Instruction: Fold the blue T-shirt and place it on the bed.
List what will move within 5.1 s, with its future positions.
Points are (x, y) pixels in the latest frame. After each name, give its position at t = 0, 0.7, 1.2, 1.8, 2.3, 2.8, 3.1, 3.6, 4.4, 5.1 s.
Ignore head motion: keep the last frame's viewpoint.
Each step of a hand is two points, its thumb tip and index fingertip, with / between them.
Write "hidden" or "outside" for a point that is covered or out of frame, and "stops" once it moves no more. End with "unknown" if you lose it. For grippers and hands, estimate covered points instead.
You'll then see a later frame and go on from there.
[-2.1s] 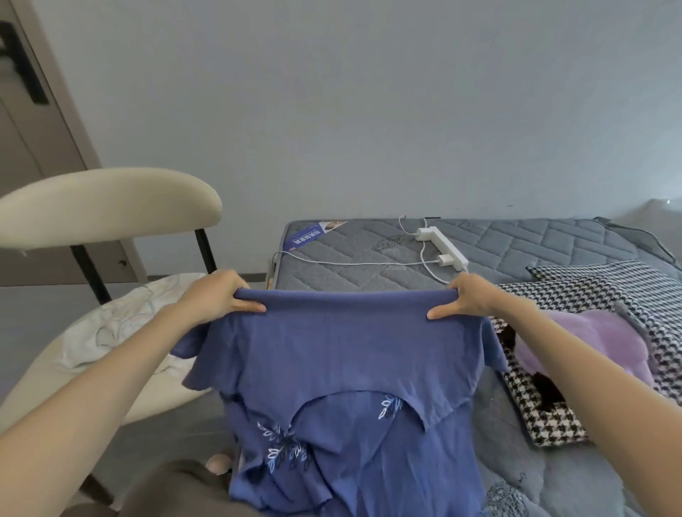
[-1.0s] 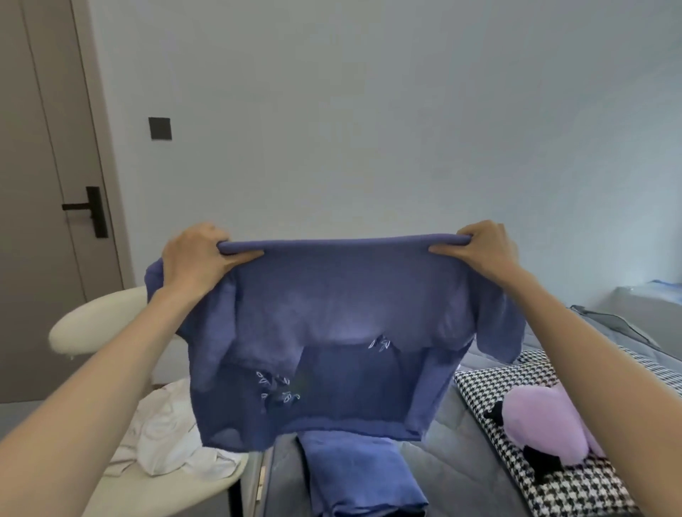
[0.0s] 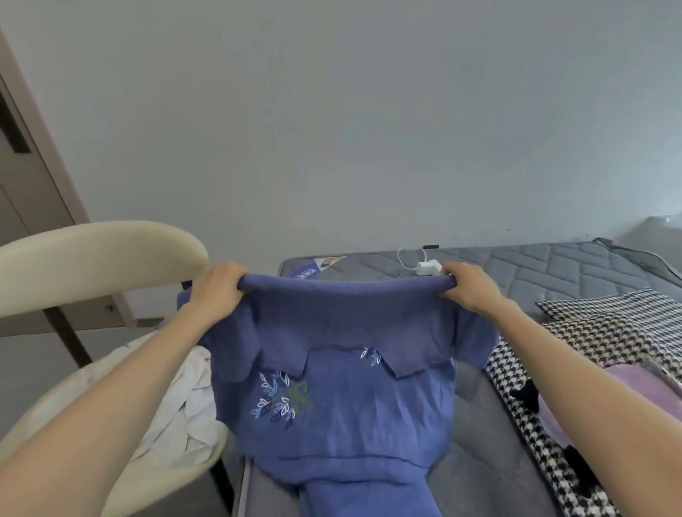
blue T-shirt: (339, 365) (344, 404) (344, 409) (344, 417) (342, 418) (342, 410) (342, 406) (362, 397) (375, 323) (366, 474)
left hand: (238, 282)/(240, 292) (236, 388)/(230, 391) (223, 454)/(253, 413) (299, 428)/(294, 414) (339, 448)/(339, 402) (345, 470)/(345, 427) (329, 468)/(343, 440) (328, 386)/(340, 378) (308, 248)/(324, 239) (296, 370)/(308, 363)
right hand: (447, 291)/(449, 286) (456, 406)/(452, 399) (466, 436)/(465, 429) (409, 409)/(396, 397) (332, 366)/(345, 372) (333, 356)/(353, 356) (343, 360)/(360, 363) (371, 313)/(383, 318) (438, 207)/(431, 213) (402, 354)/(397, 351)

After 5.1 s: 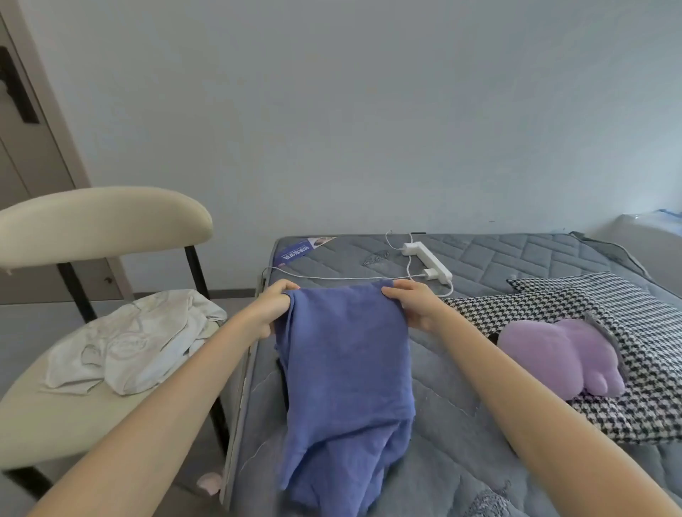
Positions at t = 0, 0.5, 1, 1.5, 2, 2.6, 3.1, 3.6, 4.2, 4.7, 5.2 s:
blue T-shirt: (346, 384) (335, 368) (333, 356) (335, 383) (337, 389) (335, 394) (326, 353) (334, 375) (335, 376) (339, 378) (331, 381)
left hand: (292, 303)/(302, 295) (285, 296)/(300, 290) (290, 303)/(299, 292) (271, 388)/(302, 386) (308, 366)/(288, 377) (315, 374)/(300, 380) (312, 315)/(305, 304) (332, 321)/(326, 311) (315, 358)/(300, 334) (322, 356)/(314, 333) (324, 367)/(315, 342)
right hand: (381, 293)/(376, 291) (372, 292)/(368, 287) (375, 294)/(372, 293) (389, 377)/(396, 383) (366, 357)/(384, 365) (349, 367)/(366, 356) (360, 355)/(353, 356) (346, 397)/(348, 401) (346, 352)/(359, 343) (358, 358)/(366, 357) (338, 362)/(338, 339)

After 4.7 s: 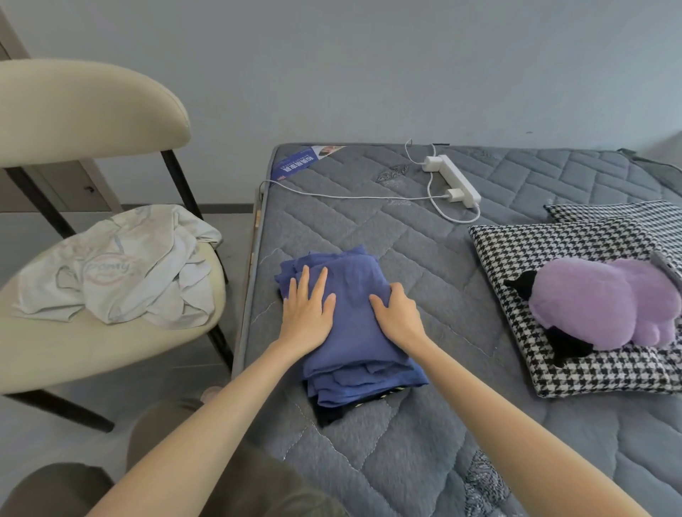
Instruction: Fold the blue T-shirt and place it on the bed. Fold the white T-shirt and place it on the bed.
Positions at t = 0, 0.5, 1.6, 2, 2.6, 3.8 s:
blue T-shirt: (350, 318) (340, 318) (310, 301) stops
white T-shirt: (123, 267) (123, 267) (123, 267) (123, 267) (110, 260) (122, 313)
left hand: (331, 293)/(321, 265) (332, 303)/(322, 275) (152, 285)/(147, 260) (72, 317)/(66, 291) (97, 318)/(90, 288) outside
right hand: (373, 296)/(381, 294) (349, 299)/(349, 272) (231, 259)/(222, 245) (164, 313)/(166, 291) (170, 282)/(172, 281) outside/(19, 96)

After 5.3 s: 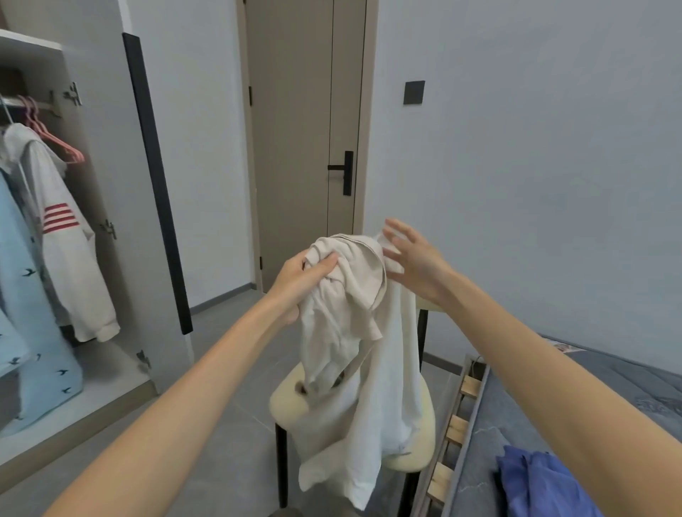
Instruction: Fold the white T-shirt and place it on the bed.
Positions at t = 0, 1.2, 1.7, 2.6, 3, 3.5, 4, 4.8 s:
white T-shirt: (357, 362) (345, 374) (337, 400) (363, 366) (344, 384) (382, 379) (375, 368) (290, 338)
left hand: (337, 257)/(339, 258) (302, 303)/(293, 320) (361, 282)/(354, 303) (324, 238)/(332, 243) (359, 245)/(369, 253) (339, 376)/(309, 325) (305, 316)/(317, 321) (179, 148)/(184, 166)
right hand: (387, 235)/(381, 221) (417, 252)/(416, 253) (354, 303)/(353, 301) (421, 265)/(419, 257) (370, 266)/(375, 281) (375, 217)/(375, 228) (402, 208)/(399, 217) (426, 174)/(418, 183)

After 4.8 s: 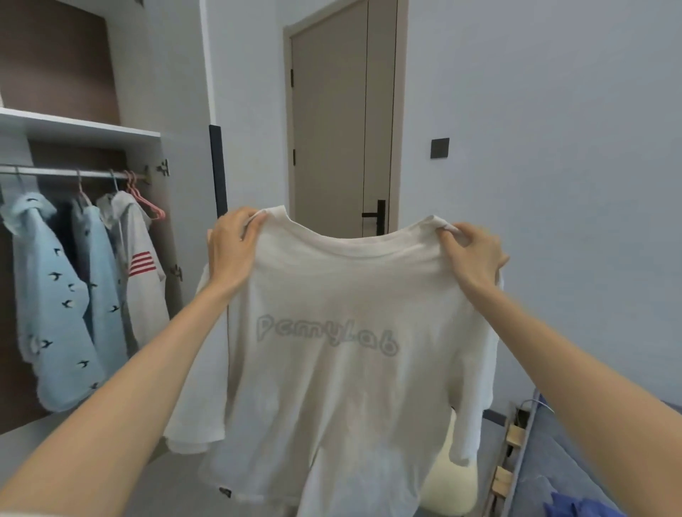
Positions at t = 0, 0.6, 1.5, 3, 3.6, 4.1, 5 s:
white T-shirt: (336, 362) (365, 289) (386, 406) (391, 466) (392, 484) (398, 489) (405, 493)
left hand: (261, 212)/(262, 224) (254, 67)/(246, 89) (321, 259)/(317, 271) (357, 389)/(354, 378) (347, 452)/(343, 438) (356, 458)/(352, 439) (388, 456)/(390, 442)
right hand: (447, 224)/(442, 231) (539, 75)/(523, 82) (491, 272)/(485, 271) (437, 405)/(440, 396) (448, 462)/(452, 464) (462, 464)/(467, 470) (478, 467)/(477, 466)

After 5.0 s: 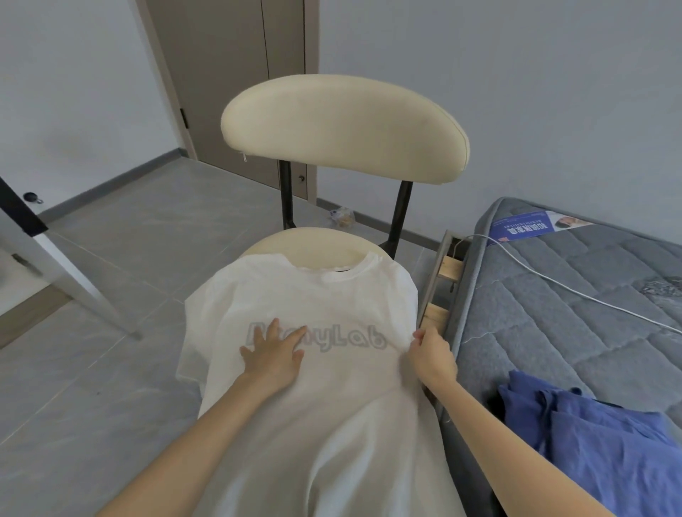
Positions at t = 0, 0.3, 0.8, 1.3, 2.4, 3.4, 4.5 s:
white T-shirt: (325, 384) (323, 371) (322, 372) (316, 360) (314, 372) (302, 377) (312, 397)
left hand: (301, 345)/(305, 323) (318, 327)/(313, 301) (322, 331)/(307, 302) (308, 308)/(299, 286) (183, 332)/(181, 352) (116, 339)/(122, 345) (219, 380)/(223, 346)
right hand: (419, 340)/(417, 335) (401, 322)/(402, 335) (417, 314)/(421, 317) (344, 314)/(338, 297) (266, 328)/(262, 304) (264, 328)/(264, 302) (297, 307)/(295, 297)

